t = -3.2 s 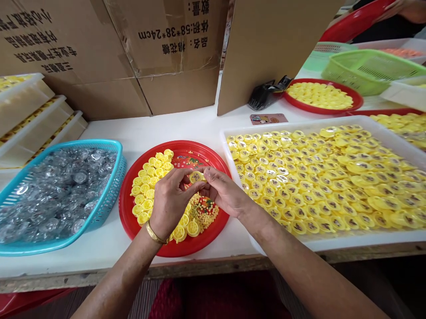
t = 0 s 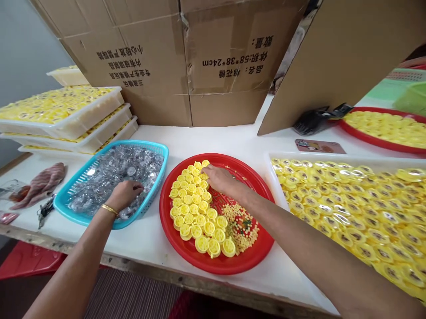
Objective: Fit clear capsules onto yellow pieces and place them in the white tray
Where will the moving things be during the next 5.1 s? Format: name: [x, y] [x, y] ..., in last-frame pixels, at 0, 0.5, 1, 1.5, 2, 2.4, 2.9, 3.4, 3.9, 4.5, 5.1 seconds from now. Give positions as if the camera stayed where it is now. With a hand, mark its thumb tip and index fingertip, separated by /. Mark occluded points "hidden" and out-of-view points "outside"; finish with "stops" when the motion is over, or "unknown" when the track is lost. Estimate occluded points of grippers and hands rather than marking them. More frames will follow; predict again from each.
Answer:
yellow round plastic piece: hidden [224, 184] [224, 186] [244, 202] [249, 198] [243, 197] [244, 197] [245, 194] stops
clear plastic capsule: hidden [152, 175] hidden hidden hidden hidden [243, 196] [242, 194] [243, 187] [237, 190] [244, 193]
left hand: [141, 188]/[143, 191] [149, 179]/[151, 173] [214, 187]/[215, 194] [227, 205]/[239, 197] [242, 203]/[242, 199] [237, 197]/[233, 190] [244, 196]/[241, 188] [241, 192]/[240, 189] [242, 202]/[242, 184] [230, 190]/[234, 185] [242, 192]/[238, 184]
right hand: [209, 179]/[202, 177] [223, 188]/[223, 180] [230, 188]/[224, 184] [238, 205]/[238, 197] [242, 201]/[245, 191] [241, 202]/[243, 192] [245, 203]/[241, 193] [244, 200]/[242, 189] stops

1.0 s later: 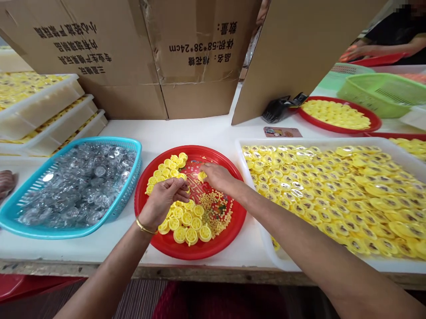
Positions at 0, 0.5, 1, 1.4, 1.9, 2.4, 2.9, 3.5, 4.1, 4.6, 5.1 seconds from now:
yellow round plastic piece: [202, 176] [219, 188] [222, 185] [217, 184] [217, 184] [218, 181] [220, 180] [220, 179] [219, 179] [221, 181] [223, 179]
clear plastic capsule: hidden hidden hidden hidden [215, 183] [214, 182] [213, 174] [210, 178] [216, 180] [220, 180] [223, 180]
left hand: [186, 178]/[189, 185] [202, 193]/[214, 185] [214, 190]/[216, 186] [208, 184]/[207, 179] [215, 183]/[213, 176] [212, 180]/[212, 177] [213, 188]/[212, 171] [203, 179]/[207, 173] [213, 179]/[210, 172] [225, 180]/[212, 176] [222, 180]/[211, 174]
right hand: [207, 177]/[201, 174] [213, 192]/[213, 184] [215, 188]/[218, 178] [215, 189]/[216, 180] [218, 189]/[214, 180] [216, 186]/[215, 176] [217, 184]/[216, 174] [217, 184]/[216, 175] [219, 185]/[215, 175] [219, 187]/[214, 177] [221, 179]/[216, 174]

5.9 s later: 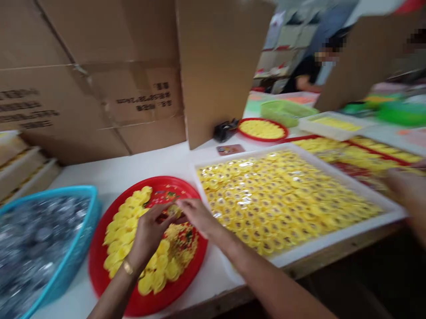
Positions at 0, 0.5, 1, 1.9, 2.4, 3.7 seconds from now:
yellow round plastic piece: [174, 211] [169, 211] [168, 209] [179, 216] [211, 192] hidden
clear plastic capsule: [174, 210] [168, 209] [168, 208] [179, 215] [211, 191] hidden
left hand: [177, 220]/[173, 207] [173, 215]/[169, 206] [173, 212]/[171, 209] [183, 219]/[181, 216] [178, 227]/[176, 215] [59, 235]/[70, 227]
right hand: [172, 201]/[170, 209] [171, 203]/[166, 208] [170, 206]/[168, 208] [179, 213]/[175, 206] [211, 190]/[210, 189] [149, 195]/[137, 190]

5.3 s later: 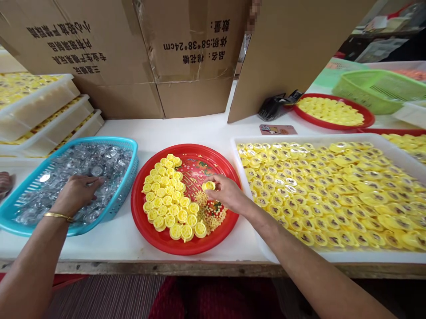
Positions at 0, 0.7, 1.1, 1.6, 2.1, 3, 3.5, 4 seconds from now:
yellow round plastic piece: [208, 186] [206, 183] [207, 184] [205, 185] [205, 184] [216, 184] [223, 183] hidden
clear plastic capsule: hidden [192, 182] [196, 182] [196, 180] [204, 182] [216, 182] [223, 182] hidden
left hand: [103, 181]/[100, 183] [188, 185]/[192, 178] [193, 184]/[198, 177] [194, 182]/[198, 176] [205, 178]/[204, 178] [215, 178]/[208, 177] [224, 183]/[215, 185] [221, 194]/[220, 190]
right hand: [206, 190]/[203, 183] [205, 189]/[198, 176] [205, 189]/[197, 174] [205, 189]/[200, 178] [204, 190]/[197, 180] [207, 181]/[203, 168] [226, 179]/[222, 165] [265, 168]/[262, 168]

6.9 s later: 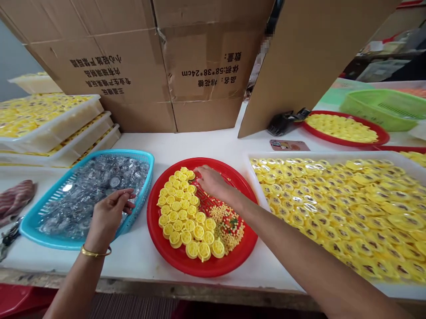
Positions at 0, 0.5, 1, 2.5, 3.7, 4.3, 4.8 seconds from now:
yellow round plastic piece: hidden [193, 175] [216, 192] [227, 196] stops
clear plastic capsule: [132, 194] [130, 195] hidden [216, 192] [226, 196] stops
left hand: [131, 192]/[134, 192] [129, 193]/[132, 193] [189, 201]/[192, 201] [218, 199]/[218, 186] [230, 203]/[236, 190] [226, 195]/[224, 190] [228, 196]/[223, 193]
right hand: [199, 178]/[194, 173] [193, 178]/[193, 173] [215, 196]/[218, 188] [228, 199]/[222, 188] [230, 190]/[226, 189] [226, 198]/[223, 192] [226, 196]/[222, 191]

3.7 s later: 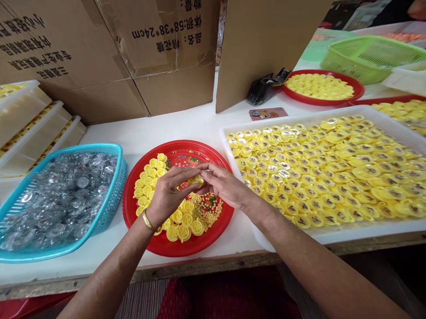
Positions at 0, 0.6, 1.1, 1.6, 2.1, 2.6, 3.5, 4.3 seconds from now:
yellow round plastic piece: [196, 180] [194, 178] [196, 178] [196, 181] [200, 179] [200, 180] [208, 169] [203, 168]
clear plastic capsule: [195, 178] [194, 176] [196, 176] [196, 179] [200, 178] [200, 179] [207, 169] [203, 168]
left hand: [199, 185]/[204, 170] [195, 177]/[194, 172] [197, 178]/[194, 175] [198, 177]/[195, 177] [198, 172]/[202, 171] [200, 172]/[203, 180] [207, 175]/[203, 177] [209, 174]/[204, 171]
right hand: [199, 171]/[196, 170] [195, 180]/[193, 174] [196, 178]/[193, 174] [197, 178]/[193, 175] [202, 168]/[200, 166] [202, 167]/[200, 165] [207, 168]/[203, 159] [209, 168]/[205, 153]

